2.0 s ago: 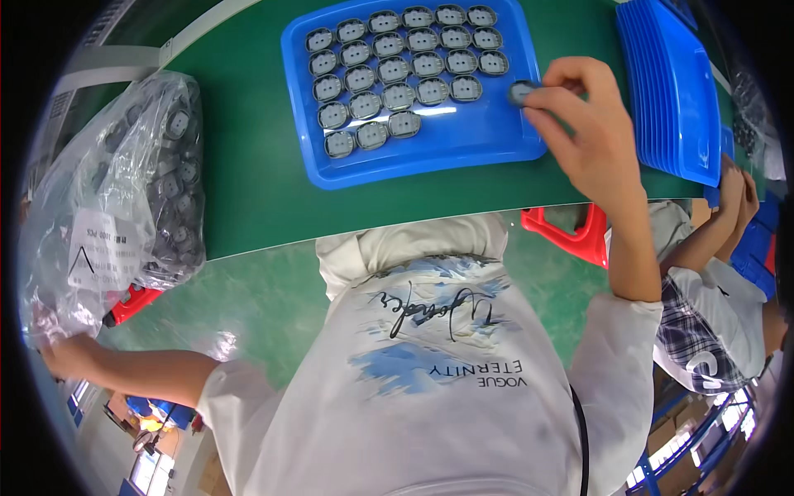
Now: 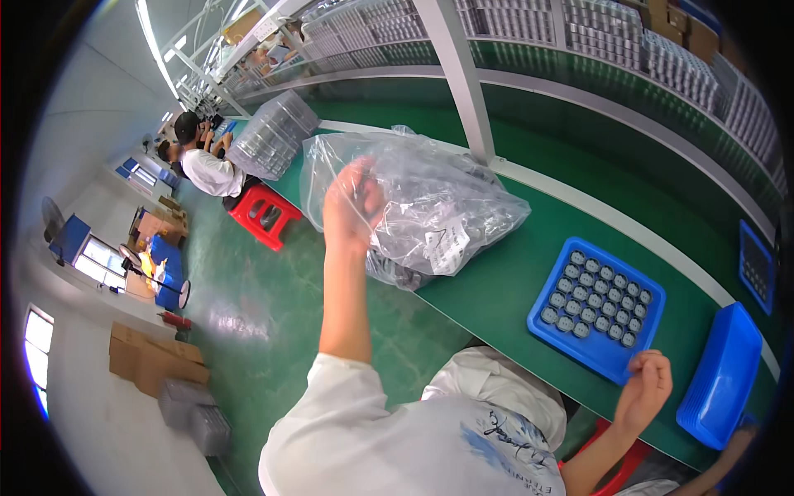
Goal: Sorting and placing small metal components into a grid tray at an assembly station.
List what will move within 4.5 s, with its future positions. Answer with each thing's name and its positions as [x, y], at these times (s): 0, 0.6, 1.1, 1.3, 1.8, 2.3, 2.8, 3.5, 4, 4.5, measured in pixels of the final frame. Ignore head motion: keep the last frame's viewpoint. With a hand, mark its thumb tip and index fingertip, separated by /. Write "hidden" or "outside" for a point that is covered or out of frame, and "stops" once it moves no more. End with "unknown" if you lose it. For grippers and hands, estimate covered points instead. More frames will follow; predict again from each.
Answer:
clear plastic bag of gray components: [422, 211] [438, 241] [418, 195] [435, 196] stops
small gray round component: [635, 365] [562, 374] [660, 377] [655, 370] [641, 364] [653, 360] [612, 351] [602, 345] stops
small gray round component: hidden [529, 352] [436, 267] [370, 209] [490, 271] [497, 279] [518, 288] [596, 336] [590, 334] [584, 333]
small gray round component: hidden hidden hidden hidden hidden hidden hidden hidden [588, 326] [594, 353]
left hand: [349, 162]/[361, 156] [545, 373]/[567, 318] [397, 137]/[393, 116] [414, 187]/[410, 174] [499, 283]/[507, 262] [490, 292]/[498, 278] [510, 294]/[519, 290] [584, 344]/[587, 341] [602, 304]/[613, 296] [589, 357]/[606, 339]
right hand: [650, 363]/[645, 364] [563, 384]/[574, 366] [659, 386]/[663, 379] [649, 380]/[657, 374] [638, 375]/[645, 366] [653, 373]/[657, 365] [616, 367]/[621, 358] [606, 361]/[610, 355] [580, 358]/[594, 329] [586, 370]/[598, 358]

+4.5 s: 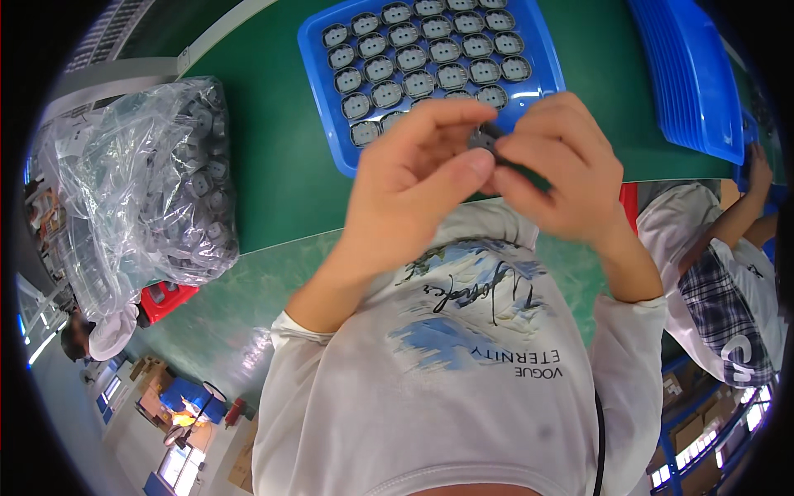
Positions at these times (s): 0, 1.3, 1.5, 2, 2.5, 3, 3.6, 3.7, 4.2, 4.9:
blue plastic tray: [429, 72] [429, 72] [429, 72] [429, 72] [412, 72] [411, 78] [393, 39] [371, 15] outside [150, 1]
blue plastic tray: [705, 72] [705, 72] [705, 72] [705, 72] [705, 72] [705, 72] [705, 72] [705, 72] [705, 72] [677, 56]
small gray round component: [484, 140] [540, 158] [554, 101] [513, 97] [512, 97] [512, 97] [512, 97] [512, 97] [512, 97] hidden
left hand: [477, 160]/[487, 105] [500, 168]/[482, 156] [299, 145]/[293, 141] [318, 133]/[301, 114] [378, 142]/[357, 54] [363, 147]/[332, 61] [262, 65]/[272, 41] [235, 41]/[250, 27] outside unknown
right hand: [493, 165]/[496, 145] [549, 178]/[554, 161] [568, 127]/[572, 112] [536, 108]/[537, 100] [556, 79]/[550, 51] [548, 76]/[546, 37] [516, 29]/[507, 9] outside outside outside

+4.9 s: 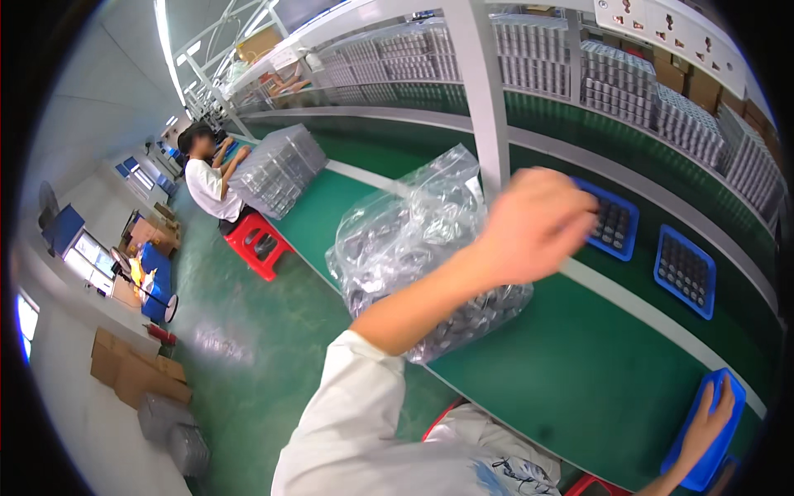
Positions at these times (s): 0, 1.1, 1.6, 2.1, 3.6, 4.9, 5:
clear plastic bag of gray components: [416, 248] [444, 265] [436, 269] [452, 263] [473, 303] [455, 311] [460, 330]
blue plastic tray: [710, 428] [721, 415] [724, 414] [729, 413] [625, 401] stops
handful of gray round components: hidden hidden hidden hidden [524, 283] [466, 274] [473, 311]
left hand: [578, 211]/[580, 201] [473, 265]/[479, 249] [470, 278]/[464, 237] [492, 274]/[488, 236] [530, 295]/[527, 263] [438, 256]/[457, 232] [454, 268]/[470, 243]

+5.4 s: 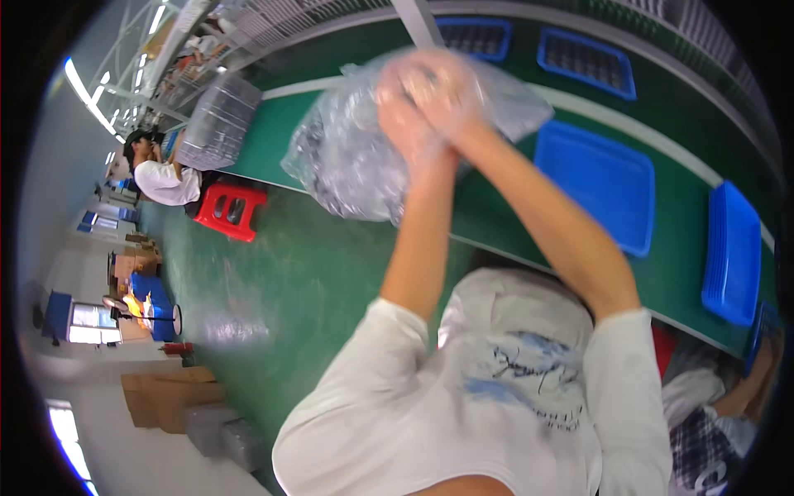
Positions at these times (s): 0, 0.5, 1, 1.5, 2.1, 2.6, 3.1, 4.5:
clear plastic bag of gray components: [391, 136] [390, 114] [434, 161] [423, 152] [408, 124] [356, 155] [371, 141] [371, 141]
handful of gray round components: [419, 84] [352, 69] [559, 169] [567, 184] [557, 189] [553, 184] [568, 185] [548, 188]
few spare gray components: hidden hidden hidden hidden hidden hidden [609, 161] [711, 224]
left hand: [409, 82]/[405, 72] [325, 64]/[345, 44] [541, 175]/[536, 152] [565, 158]/[565, 148] [483, 93]/[491, 80] [340, 119]/[332, 114] [556, 206]/[559, 149] [527, 153]/[534, 140]
right hand: [400, 82]/[400, 68] [334, 55]/[331, 58] [553, 181]/[557, 170] [583, 170]/[579, 162] [571, 203]/[570, 173] [569, 205]/[566, 160] [612, 150]/[600, 141] [579, 203]/[570, 169]

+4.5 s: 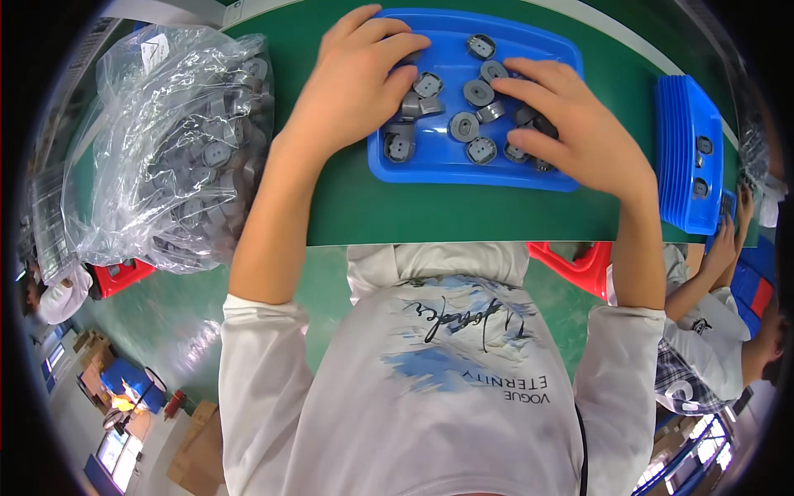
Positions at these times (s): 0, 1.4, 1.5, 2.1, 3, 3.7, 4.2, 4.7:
small gray round component: [407, 64] [398, 49] [398, 49] [405, 42] [397, 39] stops
small gray round component: [480, 46] [456, 51] [456, 52] [430, 43] stops
small gray round component: hidden hidden hidden hidden hidden hidden [410, 108] [405, 80]
left hand: [420, 70]/[432, 48] [398, 62]/[405, 43] [398, 61]/[406, 42] [393, 54]/[399, 44] [427, 124]/[430, 108] [395, 97]/[393, 80] [397, 115]/[401, 101] [390, 96]/[399, 86]
right hand: [519, 128]/[499, 77] [458, 59]/[460, 39] [457, 59]/[461, 38] [441, 56]/[449, 44] [467, 95]/[465, 80] [469, 94]/[464, 88] [447, 94]/[449, 81] [437, 102]/[450, 82]

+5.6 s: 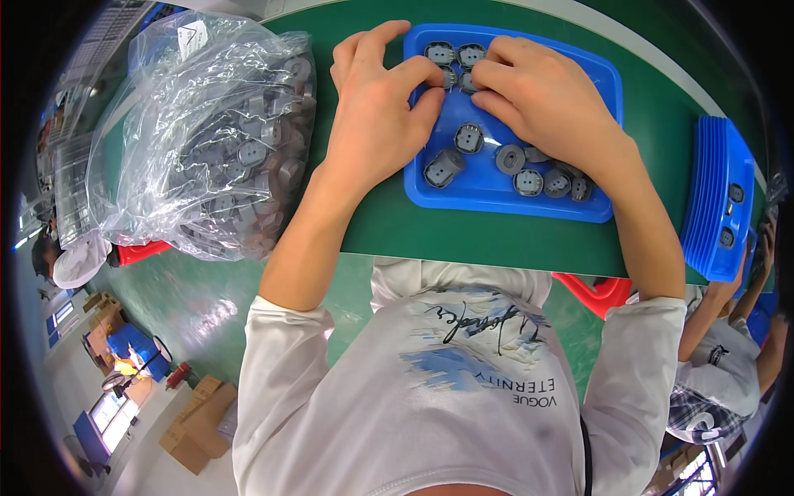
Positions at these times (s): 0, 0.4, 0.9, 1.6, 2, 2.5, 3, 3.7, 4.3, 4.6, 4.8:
small gray round component: [443, 169] [443, 169] [447, 162] [445, 135] [443, 133] [444, 118] [445, 104] stops
small gray round component: [468, 139] [468, 139] [470, 142] hidden hidden [478, 116] [468, 107] stops
small gray round component: hidden hidden hidden [462, 147] [467, 147] [467, 147] [467, 147] [440, 126] hidden hidden hidden
left hand: [428, 92]/[435, 76] [430, 94]/[437, 78] [430, 171]/[440, 144] [433, 137]/[428, 126] [423, 132]/[435, 110] [433, 131]/[432, 120] [429, 117]/[426, 109] [443, 160]/[453, 149] [456, 159]/[451, 146] [464, 148]/[452, 137] [461, 147]/[452, 138]
right hand: [486, 98]/[492, 85] [486, 98]/[489, 87] [487, 149]/[477, 132] [473, 148]/[479, 132] [495, 143]/[486, 129] [496, 132]/[493, 109] [485, 121]/[490, 110] [516, 166]/[506, 139] [509, 159]/[511, 142] [524, 164]/[529, 151] [518, 139]/[539, 124]

